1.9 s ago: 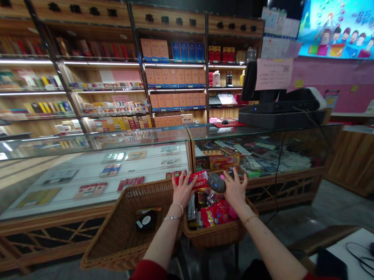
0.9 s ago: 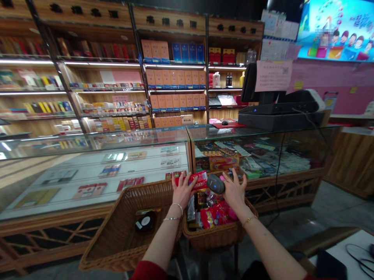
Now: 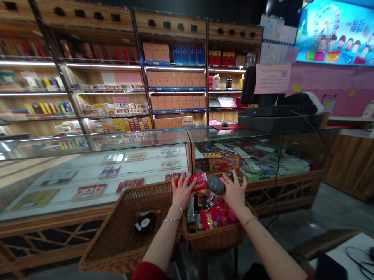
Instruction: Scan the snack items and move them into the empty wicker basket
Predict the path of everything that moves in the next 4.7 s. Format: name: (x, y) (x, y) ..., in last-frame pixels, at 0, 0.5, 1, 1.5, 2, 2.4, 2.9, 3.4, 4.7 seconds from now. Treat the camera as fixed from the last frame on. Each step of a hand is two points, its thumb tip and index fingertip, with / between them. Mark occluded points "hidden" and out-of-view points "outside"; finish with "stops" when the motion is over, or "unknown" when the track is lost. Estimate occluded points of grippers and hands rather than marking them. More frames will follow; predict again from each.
gray barcode scanner: (216, 184) (212, 182) (205, 184) (201, 187) (201, 188) (203, 186) (210, 185) (217, 188) (217, 188)
red snack packet: (195, 182) (190, 179) (181, 182) (164, 188) (153, 224) stops
left hand: (195, 192)/(197, 178) (193, 188)/(193, 174) (182, 190)/(182, 176) (169, 195)/(167, 182) (162, 198)/(152, 183) unknown
right hand: (221, 189)/(220, 181) (217, 186)/(218, 182) (210, 187)/(210, 184) (208, 190)/(206, 187) (208, 190)/(206, 187) (210, 189)/(209, 186) (218, 189)/(215, 184) (226, 193)/(222, 181) (226, 193)/(222, 180)

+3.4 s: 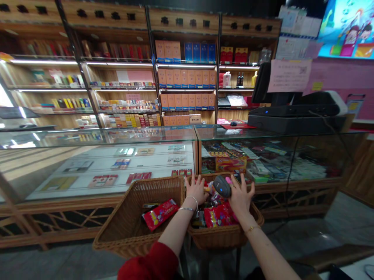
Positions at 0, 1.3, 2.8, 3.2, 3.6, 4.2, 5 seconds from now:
yellow snack stick: hidden (197, 189) (195, 187) (199, 179) (202, 175) stops
left hand: (209, 193)/(206, 179) (193, 191)/(196, 187) (190, 188)/(190, 185) (193, 183)/(195, 176) (196, 180)/(197, 173) stops
right hand: (232, 192)/(228, 180) (231, 193)/(228, 179) (231, 192)/(228, 180) (231, 190)/(227, 179) (228, 185)/(227, 178) (223, 185)/(225, 179) (225, 187)/(224, 181)

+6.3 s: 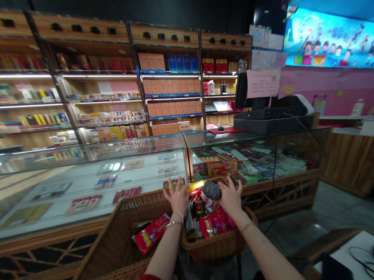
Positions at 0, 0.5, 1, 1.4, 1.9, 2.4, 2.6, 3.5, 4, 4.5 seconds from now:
gray barcode scanner: (212, 191) (212, 191) (212, 189) (211, 187) (204, 187) (198, 190) (198, 192) (206, 189) (218, 189) (223, 193)
yellow snack stick: (195, 186) (195, 186) (195, 185) (194, 184) (188, 185) (170, 191) (161, 195) (138, 230) stops
left hand: (189, 192)/(189, 185) (189, 192)/(189, 185) (189, 191)/(189, 184) (189, 190)/(189, 183) (183, 191)/(182, 185) (165, 198)/(164, 193) (154, 203)/(153, 195) (166, 198)/(159, 188) (184, 194)/(177, 183) (200, 200)/(192, 191)
right hand: (218, 193)/(216, 189) (218, 194)/(216, 189) (218, 194)/(216, 187) (217, 191)/(214, 185) (213, 193)/(209, 186) (206, 195)/(202, 189) (206, 195)/(202, 190) (214, 193)/(211, 188) (227, 194)/(223, 187) (233, 197)/(228, 191)

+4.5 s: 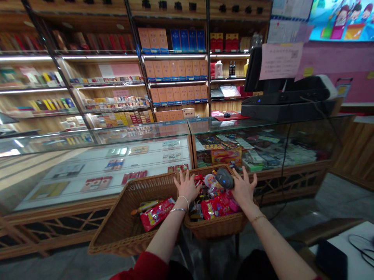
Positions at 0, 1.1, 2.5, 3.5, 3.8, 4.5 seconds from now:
gray barcode scanner: (225, 179) (225, 178) (225, 178) (222, 176) (214, 177) (210, 179)
black snack pack with round white label: hidden (198, 183) (197, 182) (197, 176) (195, 171) (195, 173)
left hand: (201, 184)/(194, 176) (200, 179)/(195, 173) (200, 192)/(197, 171) (196, 183)/(195, 166) (196, 178)/(191, 162) (194, 181)/(191, 164)
right hand: (234, 183)/(229, 177) (234, 183)/(229, 176) (235, 183)/(229, 176) (232, 181)/(226, 173) (225, 182)/(219, 174) (221, 184)/(215, 178)

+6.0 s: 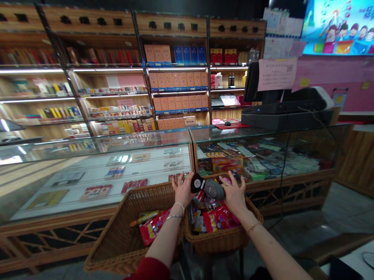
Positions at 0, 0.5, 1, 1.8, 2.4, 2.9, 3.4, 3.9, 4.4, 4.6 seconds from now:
gray barcode scanner: (214, 189) (215, 189) (216, 187) (212, 185) (199, 187) (197, 189) (197, 190) (205, 189) (218, 187) (223, 187)
black snack pack with round white label: (198, 183) (197, 182) (197, 182) (194, 179) (178, 182) (164, 188) (167, 208) stops
left hand: (196, 191)/(194, 173) (196, 191)/(194, 173) (196, 190)/(193, 173) (197, 189)/(189, 170) (179, 191)/(170, 175) (166, 196)/(155, 180) (165, 198)/(154, 181) (171, 196)/(160, 178) (192, 192)/(185, 174) (200, 193)/(193, 174)
right hand: (225, 192)/(218, 187) (226, 191)/(220, 186) (227, 190)/(220, 184) (222, 188)/(216, 182) (209, 189)/(203, 184) (207, 191)/(201, 187) (209, 194)/(202, 188) (215, 193)/(209, 187) (227, 191)/(222, 182) (233, 191)/(227, 183)

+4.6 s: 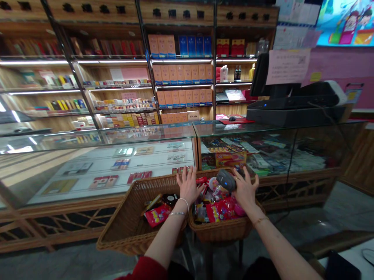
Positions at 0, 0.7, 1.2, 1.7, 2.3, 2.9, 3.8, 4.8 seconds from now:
gray barcode scanner: (226, 180) (238, 181) (242, 179) (243, 180) (242, 179) (219, 178) (215, 181) (214, 182)
pink and yellow candy toy: hidden (224, 184) (224, 184) (224, 182) (216, 178) (198, 174) stops
left hand: (203, 185)/(197, 167) (226, 188)/(218, 173) (229, 187)/(227, 178) (225, 186)/(223, 180) (214, 182)/(215, 176) (195, 178)/(195, 171) (195, 181)/(196, 174) (195, 181)/(196, 174)
right hand: (236, 185)/(230, 176) (248, 187)/(242, 180) (252, 188)/(247, 181) (252, 188)/(247, 181) (251, 187)/(246, 181) (228, 184)/(224, 176) (225, 186)/(219, 180) (224, 186)/(218, 180)

